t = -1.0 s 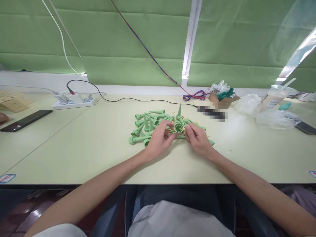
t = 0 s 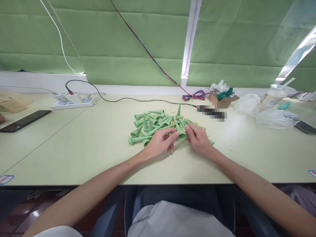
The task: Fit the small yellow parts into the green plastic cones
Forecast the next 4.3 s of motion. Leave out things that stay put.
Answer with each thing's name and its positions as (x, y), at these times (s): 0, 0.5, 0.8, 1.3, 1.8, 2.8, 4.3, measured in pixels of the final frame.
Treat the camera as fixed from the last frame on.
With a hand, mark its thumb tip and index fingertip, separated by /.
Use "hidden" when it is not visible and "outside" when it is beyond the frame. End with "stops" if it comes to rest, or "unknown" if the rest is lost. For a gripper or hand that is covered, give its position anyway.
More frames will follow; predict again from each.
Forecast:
green plastic cone: (181, 132) (180, 130) (180, 130) (178, 134) (178, 128) (181, 139) (177, 131)
left hand: (180, 133)/(179, 140) (183, 140)/(180, 133) (182, 140)/(180, 130) (179, 139)/(182, 131) (176, 131)/(175, 127) (183, 137)/(174, 140) (178, 128)/(176, 141)
right hand: (185, 127)/(190, 136) (185, 126)/(190, 137) (184, 127)/(189, 137) (183, 126)/(189, 139) (183, 127)/(186, 136) (185, 128)/(189, 138) (182, 130)/(182, 135)

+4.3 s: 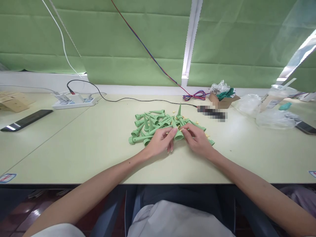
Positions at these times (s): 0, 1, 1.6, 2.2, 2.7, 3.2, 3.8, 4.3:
green plastic cone: (177, 131) (177, 129) (179, 133) (180, 129) (180, 137) (181, 138) (179, 130) (178, 137)
small yellow peg: (181, 128) (182, 133) (183, 135) (183, 132) (182, 130) (184, 132) (185, 134) (181, 131)
left hand: (178, 128)/(177, 140) (182, 137)/(175, 139) (180, 140)/(181, 137) (176, 130)/(175, 128) (179, 131)/(173, 139) (183, 139)/(173, 139) (181, 135)/(174, 138) (180, 130)/(178, 124)
right hand: (182, 130)/(182, 135) (183, 129)/(190, 138) (183, 129)/(189, 140) (185, 126)/(187, 136) (184, 128)/(184, 135) (185, 128)/(189, 138) (185, 126)/(189, 137) (182, 128)/(186, 137)

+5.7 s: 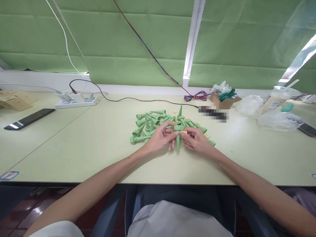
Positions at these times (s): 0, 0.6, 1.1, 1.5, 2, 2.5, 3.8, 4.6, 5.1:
green plastic cone: (178, 139) (178, 139) (176, 137) (175, 135) (178, 129) (179, 135) hidden hidden (175, 139)
left hand: (182, 133)/(177, 129) (182, 132)/(176, 130) (182, 129)/(180, 125) (182, 129)/(181, 128) (182, 133)/(180, 131) (180, 140)/(173, 143) (186, 149)/(185, 152) (182, 140)/(184, 140) (176, 132)/(176, 134)
right hand: (180, 132)/(186, 140) (180, 133)/(187, 140) (181, 129)/(186, 141) (182, 127)/(186, 141) (182, 125)/(186, 141) (188, 123)/(188, 139) (195, 121)/(199, 124) (198, 114)/(198, 116) (185, 131)/(181, 131)

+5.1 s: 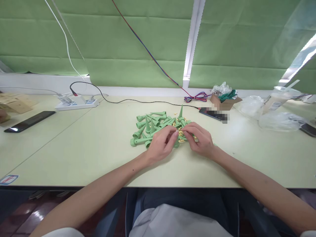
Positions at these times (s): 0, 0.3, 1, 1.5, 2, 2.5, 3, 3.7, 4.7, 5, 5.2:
green plastic cone: (176, 142) (176, 142) (176, 142) (176, 142) (177, 139) (174, 132) (170, 128) (173, 129) (175, 134) (173, 131) (171, 129)
small yellow peg: (180, 131) (180, 132) (180, 132) (183, 125) (183, 124) (183, 125) (180, 127) (179, 131) (181, 133) (180, 133) (180, 131)
left hand: (177, 134)/(177, 136) (178, 135)/(177, 140) (177, 132)/(173, 141) (176, 130)/(173, 130) (182, 143)/(176, 146) (179, 136)/(177, 137) (177, 131)/(174, 130) (179, 133)/(176, 133) (180, 137)/(178, 138) (178, 134)/(176, 135) (178, 132)/(175, 133)
right hand: (186, 133)/(181, 133) (186, 133)/(181, 133) (183, 133)/(180, 133) (187, 127)/(184, 127) (186, 125)/(184, 126) (186, 125)/(184, 126) (187, 126)/(184, 127) (183, 131)/(180, 132) (183, 130)/(189, 141) (183, 130)/(186, 141) (183, 130)/(181, 130)

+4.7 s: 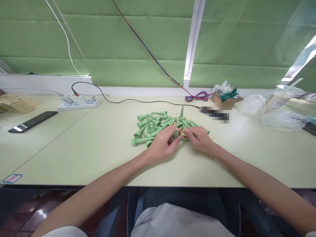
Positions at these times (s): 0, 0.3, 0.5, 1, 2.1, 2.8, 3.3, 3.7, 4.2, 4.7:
green plastic cone: (176, 134) (174, 131) (172, 129) (174, 131) (173, 130) (175, 132) (173, 130) (173, 131) (175, 132) (172, 128)
right hand: (184, 130)/(190, 140) (184, 130)/(187, 140) (184, 130)/(182, 129) (183, 132)/(184, 137) (183, 132)/(181, 134) (183, 130)/(190, 140) (182, 133)/(179, 131) (183, 133)/(182, 135) (183, 132)/(190, 140) (181, 133)/(180, 132)

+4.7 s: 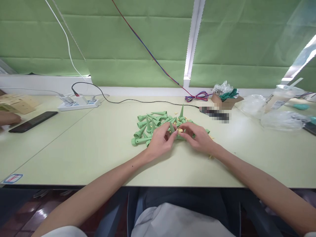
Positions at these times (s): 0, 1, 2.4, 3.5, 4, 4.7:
green plastic cone: (172, 128) (173, 130) (174, 132) (175, 134) stops
left hand: (179, 132)/(176, 133) (179, 135)/(177, 134) (179, 136)/(179, 135) (179, 135)/(183, 134) (179, 138)/(182, 137) (180, 137)/(182, 138)
right hand: (181, 133)/(180, 131) (182, 132)/(182, 134) (183, 132)/(187, 139) (184, 131)/(187, 137) (184, 133)/(185, 139) (184, 133)/(187, 140)

